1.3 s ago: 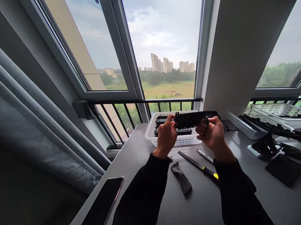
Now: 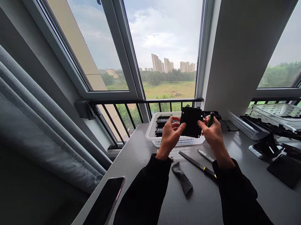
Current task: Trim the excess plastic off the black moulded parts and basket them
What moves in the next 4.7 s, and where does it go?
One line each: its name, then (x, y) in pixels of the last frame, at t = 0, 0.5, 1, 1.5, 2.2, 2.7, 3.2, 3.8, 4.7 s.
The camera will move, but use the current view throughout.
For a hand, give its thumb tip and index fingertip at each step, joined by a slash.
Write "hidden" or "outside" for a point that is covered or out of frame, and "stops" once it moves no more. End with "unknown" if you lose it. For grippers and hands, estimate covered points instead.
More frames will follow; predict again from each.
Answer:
black moulded plastic plate: (192, 121) (189, 121) (190, 122) (191, 122) (183, 123) (194, 120) (186, 114) (194, 117) (189, 114)
green-handled trimming knife: (210, 121) (203, 127) (199, 131) (200, 130) (200, 123) (215, 119) (196, 130) (191, 135) (199, 130)
left hand: (186, 124)/(181, 122) (185, 128)/(180, 126) (188, 131)/(185, 129) (186, 128)/(184, 128) (183, 122)/(178, 118) (185, 124)/(182, 118) (179, 123)/(175, 117) (184, 126)/(181, 122) (178, 121)/(175, 118)
right hand: (197, 121)/(206, 123) (201, 117)/(201, 126) (198, 123)/(199, 130) (201, 121)/(200, 128) (193, 124)/(195, 125) (204, 119)/(210, 121) (195, 119)/(195, 127) (190, 126)/(191, 132) (198, 122)/(200, 129)

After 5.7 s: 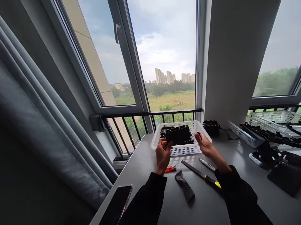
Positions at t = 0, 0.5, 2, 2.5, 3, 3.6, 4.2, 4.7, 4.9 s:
black moulded plastic plate: (179, 136) (173, 152) (178, 158) (171, 158) (176, 159) (188, 166) stops
green-handled trimming knife: (200, 136) (190, 175) (195, 179) stops
flat metal file with black and yellow handle: (202, 174) (202, 174) (200, 180) (203, 183) (205, 172) (195, 188) (191, 184) (194, 180) (200, 174)
left hand: (172, 141)/(168, 140) (165, 159)/(164, 160) (173, 163)/(168, 153) (166, 160)/(162, 153) (171, 160)/(167, 154) (184, 167)/(180, 162) stops
right hand: (194, 136)/(196, 141) (192, 176)/(189, 175) (202, 179)/(201, 171) (202, 172)/(201, 175) (205, 162)/(205, 166) (194, 169)/(201, 173) (195, 169)/(202, 173) (197, 167)/(203, 172) (201, 163)/(207, 170)

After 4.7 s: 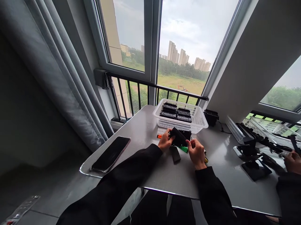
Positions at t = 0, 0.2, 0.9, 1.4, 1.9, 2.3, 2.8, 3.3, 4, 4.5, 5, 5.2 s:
flat metal file with black and yellow handle: (188, 142) (193, 140) (193, 141) (194, 141) (194, 139) (190, 143) (190, 139) (194, 139) (186, 142) (191, 142) (196, 140) (193, 140)
left hand: (176, 137)/(174, 133) (176, 136)/(173, 133) (175, 136)/(173, 133) (174, 136)/(172, 131) (173, 136)/(172, 131) (172, 138)/(172, 131) (171, 137)/(170, 133) (170, 135)/(168, 131) (171, 137)/(169, 133) (171, 133)/(167, 131) (181, 142)/(176, 136) (179, 139)/(176, 135)
right hand: (188, 141)/(191, 146) (192, 139)/(195, 146) (192, 139)/(194, 146) (194, 139)/(195, 146) (193, 138)/(193, 145) (185, 139)/(189, 144) (190, 139)/(193, 145) (193, 138)/(194, 143) (186, 142)/(188, 146) (185, 142)/(187, 140) (188, 139)/(189, 144) (191, 137)/(188, 142)

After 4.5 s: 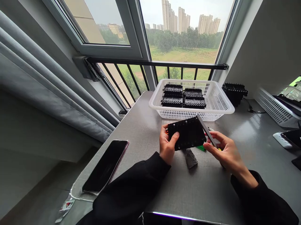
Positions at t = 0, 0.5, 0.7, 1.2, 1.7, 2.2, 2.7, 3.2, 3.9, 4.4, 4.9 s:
black moulded plastic plate: (187, 133) (194, 144) (191, 140) (187, 138) (185, 137) (183, 136) (185, 136) (182, 136) (183, 136) (195, 142) (188, 134)
flat metal file with black and yellow handle: (212, 141) (220, 138) (216, 138) (197, 148) (201, 144) (204, 143) (193, 151) (202, 142) (204, 143) (221, 138) (239, 137)
left hand: (179, 132)/(172, 127) (196, 144)/(187, 132) (193, 140)/(187, 132) (189, 139)/(181, 139) (187, 139)/(179, 139) (186, 137)/(177, 139) (186, 138)/(180, 137) (185, 136)/(175, 139) (184, 133)/(171, 124) (191, 138)/(184, 131) (184, 132)/(179, 127)
right hand: (203, 144)/(205, 136) (208, 138)/(209, 143) (213, 136)/(207, 140) (198, 149)/(200, 164) (200, 147)/(204, 160) (202, 145)/(206, 158) (194, 152)/(200, 167) (202, 146)/(206, 157) (196, 150)/(199, 151) (209, 138)/(210, 139) (239, 142)/(226, 152)

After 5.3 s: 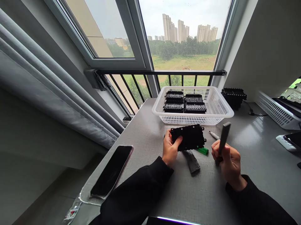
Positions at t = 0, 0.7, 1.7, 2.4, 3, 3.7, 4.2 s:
black moulded plastic plate: (188, 137) (191, 141) (186, 140) (189, 140) (188, 139) (196, 149) (194, 141)
flat metal file with black and yellow handle: (222, 146) (202, 147) (209, 141) (199, 148) (208, 141) (220, 136) (217, 144)
left hand: (184, 135)/(178, 131) (186, 138)/(181, 137) (182, 137)/(177, 132) (183, 140)/(179, 134) (182, 137)/(177, 132) (192, 144)/(186, 138) (191, 143)/(179, 143)
right hand: (224, 147)/(217, 160) (203, 148)/(209, 155) (210, 142)/(215, 150) (201, 149)/(207, 156) (210, 141)/(215, 151) (208, 143)/(213, 141) (208, 144)/(208, 146)

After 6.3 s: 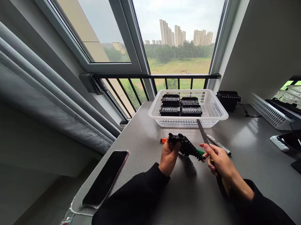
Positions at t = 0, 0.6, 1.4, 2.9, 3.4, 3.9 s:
black moulded plastic plate: (186, 146) (189, 148) (189, 144) (185, 142) (183, 140) (183, 139)
flat metal file with black and yellow handle: (211, 154) (213, 155) (217, 149) (211, 152) (215, 150) (218, 146)
left hand: (181, 142)/(179, 141) (188, 144)/(185, 144) (183, 141)/(182, 136) (182, 142)/(174, 140) (180, 141)/(172, 138) (179, 141)/(174, 139)
right hand: (204, 145)/(199, 149) (201, 149)/(201, 141) (209, 142)/(207, 146) (208, 152)/(219, 163) (212, 149)/(221, 160) (217, 142)/(219, 154)

